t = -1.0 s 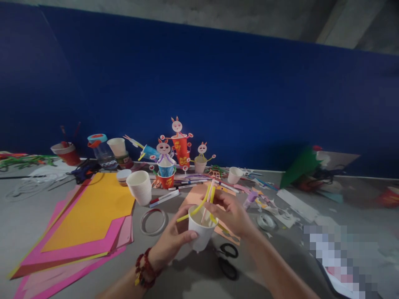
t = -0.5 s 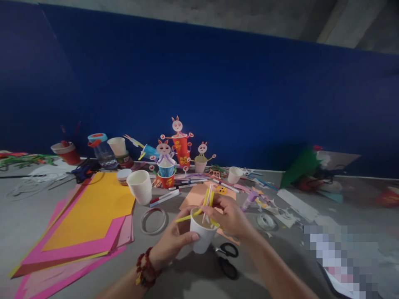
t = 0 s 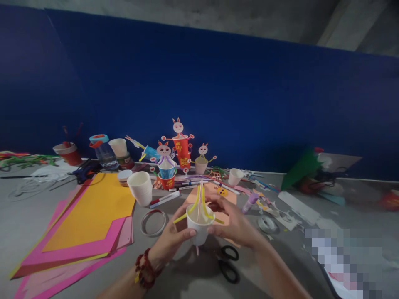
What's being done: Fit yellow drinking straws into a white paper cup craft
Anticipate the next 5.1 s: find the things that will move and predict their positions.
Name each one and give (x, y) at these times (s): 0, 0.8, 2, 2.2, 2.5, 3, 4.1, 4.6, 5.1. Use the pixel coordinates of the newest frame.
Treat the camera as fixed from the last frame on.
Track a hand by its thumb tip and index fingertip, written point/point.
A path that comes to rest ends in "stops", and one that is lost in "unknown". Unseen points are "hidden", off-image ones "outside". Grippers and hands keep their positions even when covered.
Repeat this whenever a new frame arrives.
white paper cup: (199, 224) (196, 218) (193, 217) (190, 217) (187, 218) (187, 220) (188, 230) (190, 218) (191, 222)
bundle of yellow and pink drinking straws: (201, 200) (196, 203) (195, 204) (188, 203) (185, 205) (187, 200) (190, 202) (183, 205) (195, 202)
left hand: (195, 232)/(196, 203) (197, 223)/(195, 201) (193, 219)/(197, 203) (188, 221)/(193, 204) (184, 222)/(188, 205) (189, 204)/(190, 203) (193, 206)/(193, 206) (193, 212)/(192, 198) (196, 224)/(195, 200)
right hand: (206, 229)/(203, 200) (203, 217)/(202, 200) (198, 202)/(197, 202) (191, 203)/(190, 203) (187, 204)/(187, 204) (191, 200)/(189, 201) (195, 198)/(194, 198) (204, 215)/(204, 212) (211, 213)/(211, 213)

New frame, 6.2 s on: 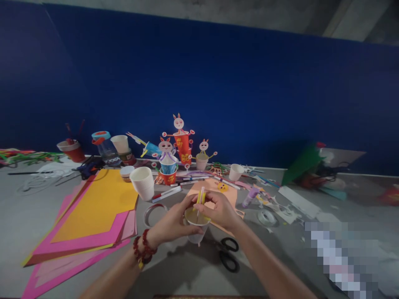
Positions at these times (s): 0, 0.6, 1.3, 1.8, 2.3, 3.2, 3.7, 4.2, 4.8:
white paper cup: (197, 224) (195, 221) (198, 221) (196, 216) (195, 209) (184, 213) (184, 214) (184, 213) (192, 211)
bundle of yellow and pink drinking straws: (201, 200) (194, 196) (195, 194) (195, 189) (192, 182) (192, 189) (188, 186) (189, 188) (196, 185)
left hand: (203, 233)/(203, 196) (200, 225)/(198, 196) (200, 227)/(199, 199) (195, 219)/(190, 189) (194, 212)/(198, 209) (184, 210)/(187, 194) (185, 210)/(191, 195) (184, 211)/(191, 195) (167, 196)/(190, 192)
right hand: (196, 205)/(193, 202) (210, 216)/(210, 214) (209, 217)/(210, 214) (201, 221)/(200, 209) (201, 211)/(201, 202) (208, 209)/(207, 213) (199, 207)/(202, 204) (202, 207)/(201, 208) (206, 203)/(203, 198)

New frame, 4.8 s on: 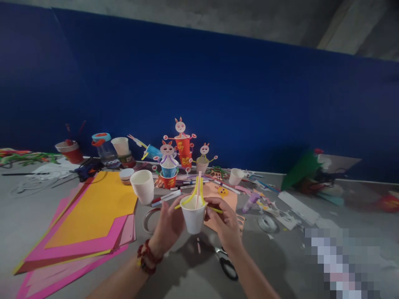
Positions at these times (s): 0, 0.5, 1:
white paper cup: (194, 216) (193, 232) (196, 228)
bundle of yellow and pink drinking straws: (198, 189) (193, 201) (195, 201)
left hand: (169, 200)/(191, 196) (201, 208)/(201, 204) (202, 217)/(201, 201)
right hand: (208, 208)/(205, 202) (205, 222)/(201, 216) (210, 219)/(206, 213)

